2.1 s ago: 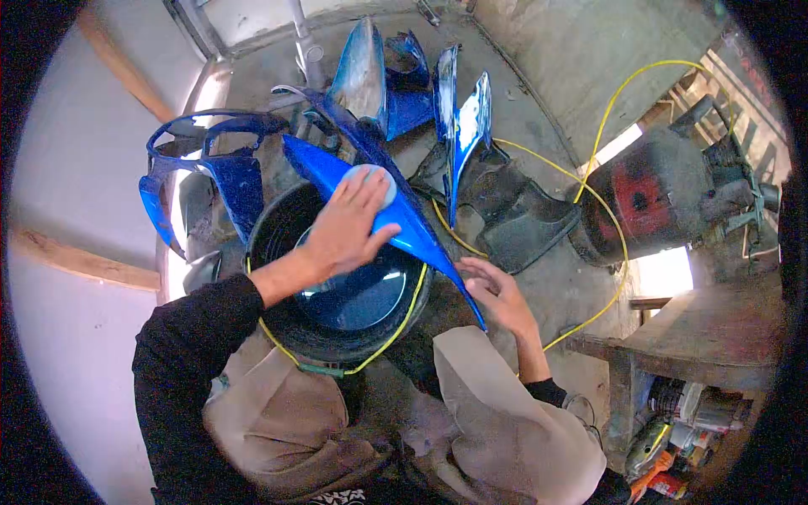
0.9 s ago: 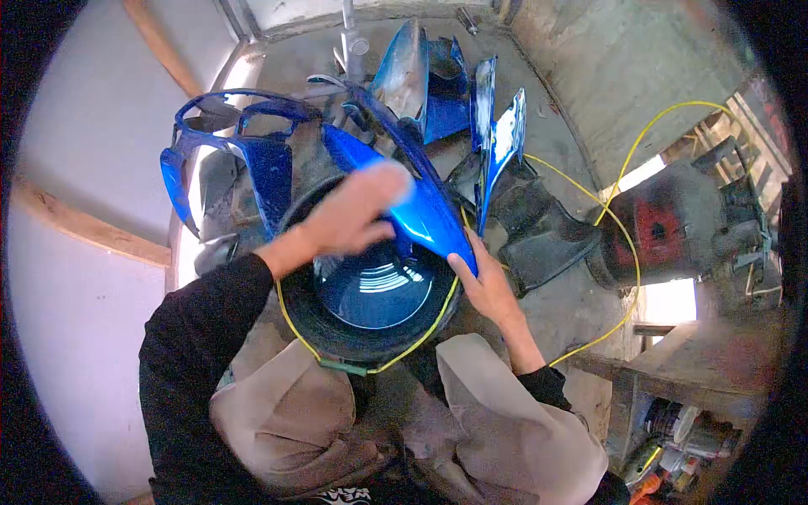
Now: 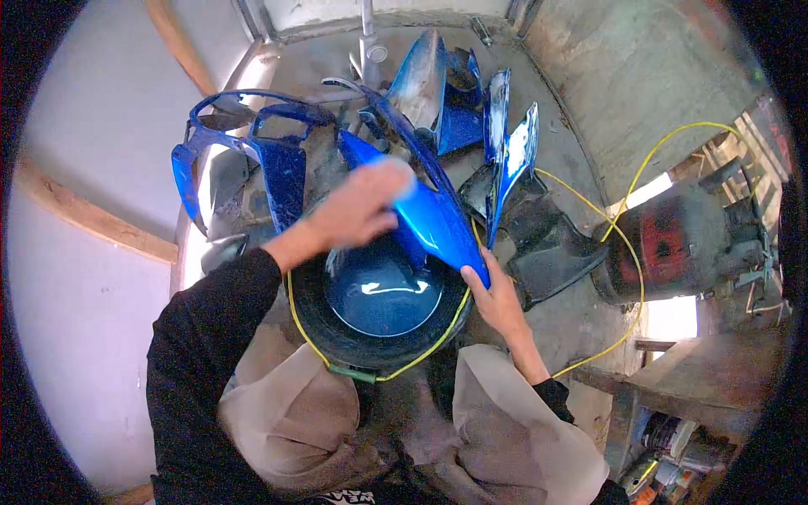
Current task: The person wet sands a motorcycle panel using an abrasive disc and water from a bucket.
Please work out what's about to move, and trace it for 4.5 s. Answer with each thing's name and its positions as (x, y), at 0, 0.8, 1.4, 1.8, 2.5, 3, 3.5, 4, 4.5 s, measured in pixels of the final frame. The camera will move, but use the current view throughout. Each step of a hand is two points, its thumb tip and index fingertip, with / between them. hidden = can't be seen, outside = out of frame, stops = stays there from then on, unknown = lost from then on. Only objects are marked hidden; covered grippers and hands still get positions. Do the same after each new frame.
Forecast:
round pale blue abrasive disc: (391, 182) (420, 239) (346, 149) (386, 182) (406, 210) (420, 224) (417, 218) (423, 228) (422, 238)
left hand: (398, 219)/(410, 175) (407, 290)/(436, 239) (381, 185)/(372, 142) (393, 232)/(402, 180) (405, 249)/(424, 212) (421, 251)/(439, 228) (414, 240)/(432, 223) (421, 248)/(443, 228) (417, 256)/(440, 239)

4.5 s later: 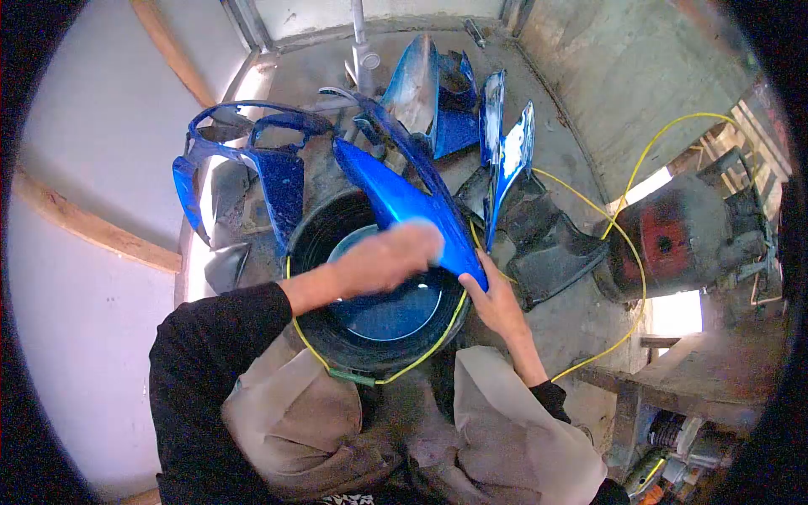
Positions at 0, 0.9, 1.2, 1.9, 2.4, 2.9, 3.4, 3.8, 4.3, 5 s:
round pale blue abrasive disc: (418, 242) (369, 181) (380, 182) (412, 219) (426, 238) (429, 247) (423, 245) (386, 187) (380, 185) (418, 230)
left hand: (413, 260)/(435, 243) (377, 191)/(389, 175) (390, 197)/(401, 179) (408, 240)/(427, 216) (422, 257)/(439, 238) (424, 268)/(448, 246) (419, 266)/(442, 241) (394, 209)/(404, 185) (389, 205)/(400, 179) (416, 254)/(439, 231)

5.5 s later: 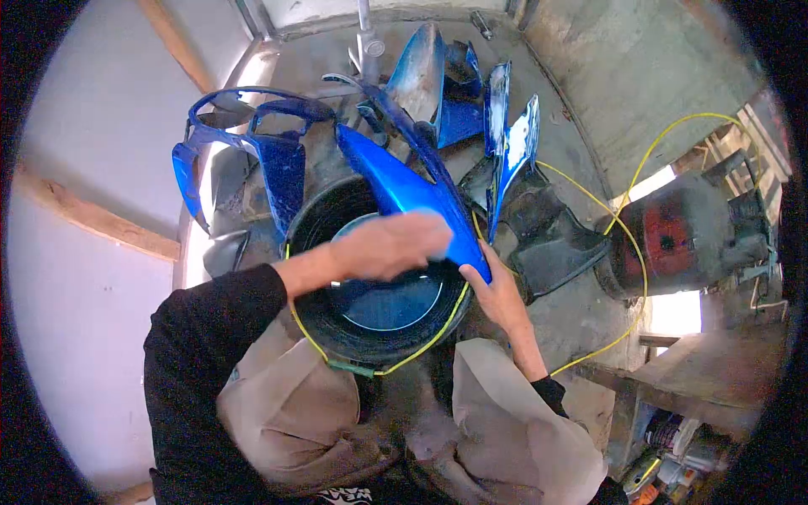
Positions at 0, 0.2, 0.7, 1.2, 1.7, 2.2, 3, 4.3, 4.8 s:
round pale blue abrasive disc: (428, 235) (372, 163) (371, 164) (377, 168) (380, 175) (397, 188) (369, 160) (431, 241) (436, 246)
left hand: (419, 257)/(444, 236) (381, 176)/(389, 152) (385, 180)/(395, 158) (386, 184)/(397, 158) (391, 193)/(401, 169) (404, 207)/(418, 186) (376, 172)/(387, 151) (429, 260)/(446, 240) (437, 277)/(458, 249)

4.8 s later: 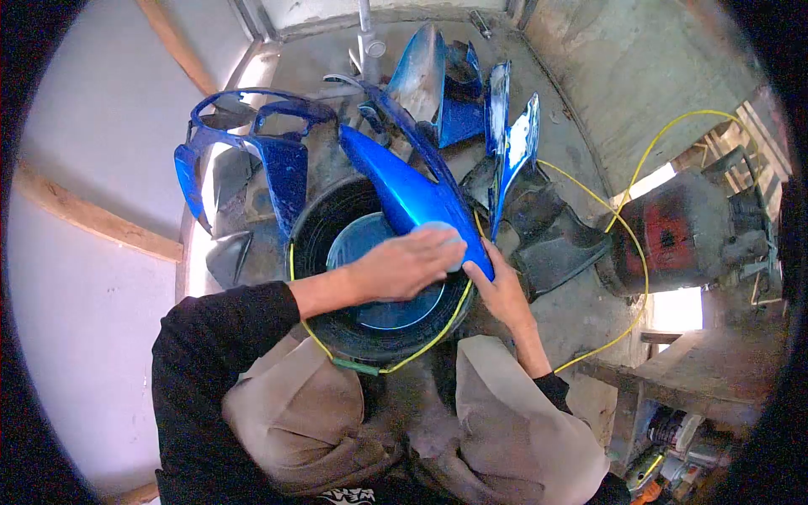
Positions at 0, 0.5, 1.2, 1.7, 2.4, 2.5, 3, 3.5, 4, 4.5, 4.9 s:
long pointed glossy blue motorcycle panel: (417, 194) (426, 205) (430, 206) stops
round pale blue abrasive disc: (439, 245) (465, 277) (456, 236) (471, 266) (441, 210) (466, 257) (465, 262) (468, 273) (466, 263) (490, 273) (493, 265)
left hand: (440, 275)/(461, 247) (458, 290)/(484, 268) (465, 256)/(477, 236) (473, 280)/(481, 268) (453, 226)/(447, 208) (471, 275)/(471, 257) (465, 280)/(476, 261) (460, 291)/(483, 276) (460, 290)/(482, 274) (480, 299)/(507, 279) (485, 291)/(509, 268)
right hand: (463, 261)/(483, 236) (496, 293)/(495, 262) (496, 299)/(496, 268) (497, 298)/(495, 267) (496, 297)/(495, 267) (496, 297)/(495, 265) (496, 296)/(495, 264) (497, 296)/(495, 265) (497, 297)/(495, 265) (520, 291)/(503, 282) (526, 290)/(504, 283)

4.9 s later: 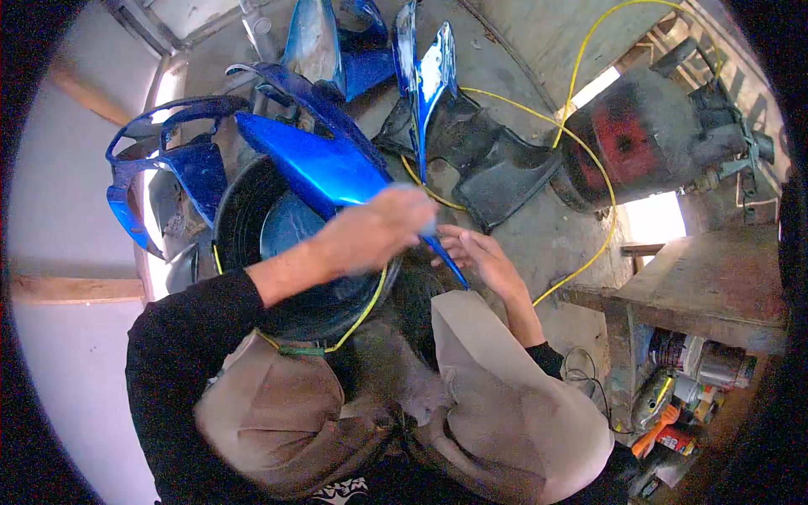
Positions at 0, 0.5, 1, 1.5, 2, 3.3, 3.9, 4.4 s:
long pointed glossy blue motorcycle panel: (338, 165) (339, 165) (337, 166) (336, 167) (335, 166) (337, 167) (337, 167) (322, 161)
round pale blue abrasive disc: (412, 210) (402, 221) (424, 236) (432, 235) (435, 241) (348, 166) (335, 157) (349, 191)
left hand: (411, 241)/(431, 209) (396, 253)/(421, 223) (416, 264)/(449, 240) (426, 262)/(455, 240) (420, 271)/(455, 254) (342, 197)/(365, 170) (338, 180)/(349, 152) (349, 219)/(364, 184)
right hand: (462, 228)/(440, 226) (469, 228)/(446, 227) (462, 243)/(448, 230) (453, 259)/(441, 233) (453, 267)/(438, 239) (454, 267)/(439, 236) (459, 259)/(446, 228) (382, 213)/(395, 167)

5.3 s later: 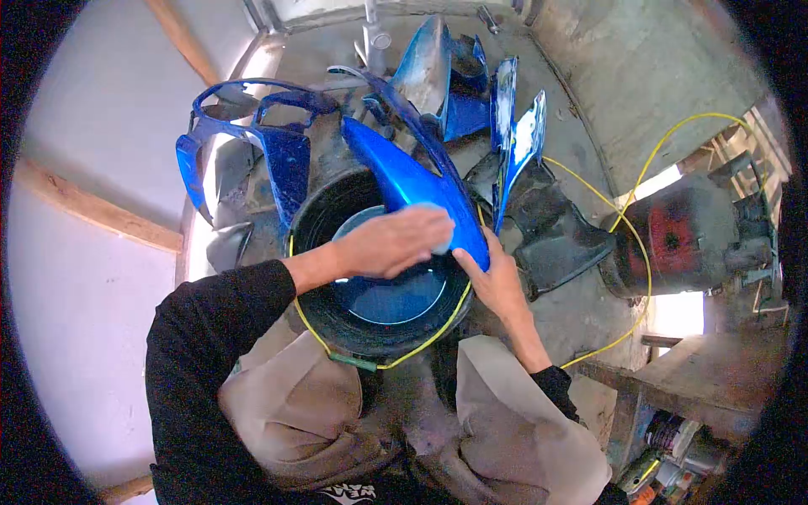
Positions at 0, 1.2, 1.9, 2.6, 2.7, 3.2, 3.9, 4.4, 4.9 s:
round pale blue abrasive disc: (429, 227) (385, 169) (387, 162) (427, 210) (422, 198) (373, 149) (423, 181) (374, 148) (400, 180)
left hand: (425, 254)/(449, 230) (391, 188)/(401, 164) (397, 178)/(407, 155) (427, 235)/(445, 213) (418, 223)/(434, 204) (387, 169)/(388, 137) (432, 233)/(444, 178) (404, 177)/(391, 134) (421, 238)/(424, 177)

